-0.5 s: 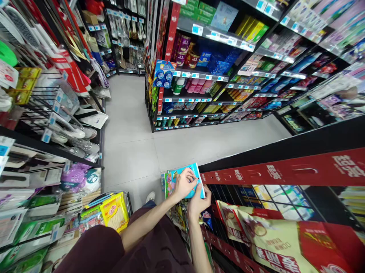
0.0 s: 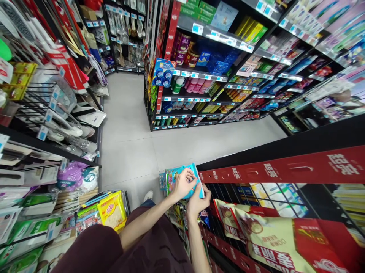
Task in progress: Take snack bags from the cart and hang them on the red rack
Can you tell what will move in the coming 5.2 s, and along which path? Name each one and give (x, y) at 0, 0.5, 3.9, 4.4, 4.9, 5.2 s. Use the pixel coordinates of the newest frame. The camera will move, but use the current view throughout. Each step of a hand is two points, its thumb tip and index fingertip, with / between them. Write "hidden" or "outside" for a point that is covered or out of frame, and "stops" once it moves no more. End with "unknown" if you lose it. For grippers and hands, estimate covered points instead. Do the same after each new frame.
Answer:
left hand: (197, 179)/(195, 176) (196, 177)/(193, 175) outside outside unknown

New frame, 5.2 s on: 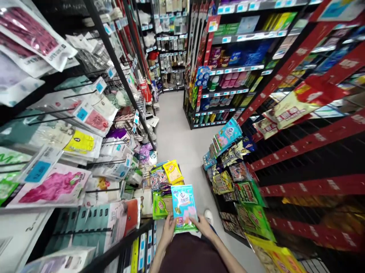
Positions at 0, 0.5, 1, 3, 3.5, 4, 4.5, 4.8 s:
blue Peppa Pig snack bag: (184, 207) (219, 207) (218, 199) hidden hidden (235, 181) (237, 194) (242, 203)
left hand: (177, 219)/(177, 215) (215, 229)/(209, 217) (221, 222)/(214, 213) unknown
right hand: (191, 217)/(190, 216) (224, 225)/(223, 220) (231, 222)/(233, 228) unknown

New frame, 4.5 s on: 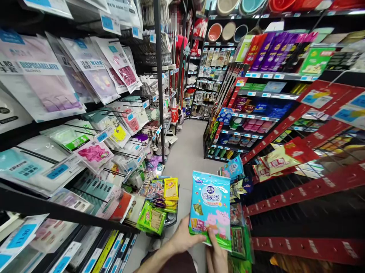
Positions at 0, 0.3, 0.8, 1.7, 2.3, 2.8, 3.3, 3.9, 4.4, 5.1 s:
blue Peppa Pig snack bag: (210, 209) (213, 220) (212, 218) (206, 212) (220, 213) (220, 213) (226, 218) (200, 200) (207, 206) (206, 211)
left hand: (207, 240)/(205, 218) (206, 253)/(203, 228) (201, 252)/(201, 238) (196, 238)/(197, 233) (197, 228)/(197, 225) (195, 228)/(199, 229) (198, 229)/(201, 226) (199, 232)/(205, 221) (200, 239)/(200, 225) (197, 234)/(196, 223)
right hand: (211, 228)/(217, 219) (212, 239)/(221, 231) (210, 237)/(221, 230) (204, 228)/(215, 221) (214, 226)/(229, 222) (215, 228)/(228, 224) (221, 234)/(232, 231) (198, 243)/(201, 224) (207, 231)/(208, 228) (214, 234)/(209, 233)

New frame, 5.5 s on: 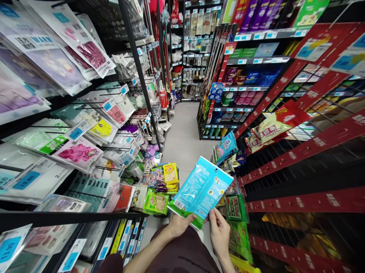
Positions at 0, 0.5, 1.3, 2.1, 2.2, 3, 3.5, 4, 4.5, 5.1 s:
blue Peppa Pig snack bag: (201, 193) (200, 191) (195, 189) (197, 190) (198, 190) (209, 205) (210, 202) (214, 202) (228, 206) (254, 215)
left hand: (194, 215)/(193, 204) (194, 214)/(193, 204) (191, 207)/(189, 197) (192, 209)/(188, 198) (192, 209)/(189, 198) (193, 215)/(202, 212) (194, 220)/(204, 220) (196, 218)/(207, 219) (213, 224)/(224, 225) (239, 231)/(245, 233)
right hand: (210, 211)/(206, 212) (209, 210)/(205, 211) (207, 206)/(203, 205) (208, 208)/(204, 207) (209, 209)/(204, 208) (214, 209)/(208, 199) (223, 207)/(206, 198) (226, 206)/(208, 197) (239, 209)/(220, 201) (275, 207)/(271, 204)

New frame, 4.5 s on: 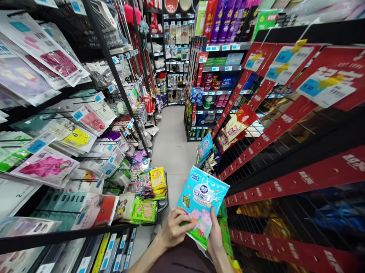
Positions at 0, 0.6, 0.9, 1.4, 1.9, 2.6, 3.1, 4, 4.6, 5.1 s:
blue Peppa Pig snack bag: (201, 205) (224, 212) (219, 190) (200, 169) (201, 158) (201, 152) (206, 142) (210, 142) (209, 143) (207, 143)
left hand: (187, 225)/(196, 225) (211, 228)/(216, 229) (203, 194)/(207, 197) (183, 169)/(187, 169) (192, 152)/(197, 150) (204, 128)/(201, 131) (209, 121)/(208, 123) (214, 121)/(214, 122) stops
right hand: (211, 207)/(195, 201) (240, 200)/(240, 198) (228, 176)/(230, 181) (204, 149)/(205, 154) (204, 141)/(203, 145) (209, 141)/(210, 140) (208, 134)/(216, 134) stops

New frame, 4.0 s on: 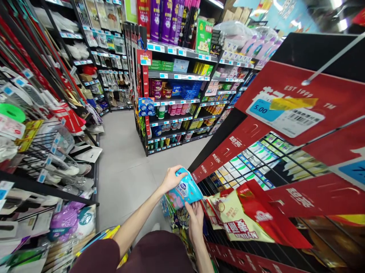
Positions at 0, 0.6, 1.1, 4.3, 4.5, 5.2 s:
right hand: (188, 201)/(195, 190) (187, 201)/(194, 191) (188, 200)/(193, 190) outside outside outside

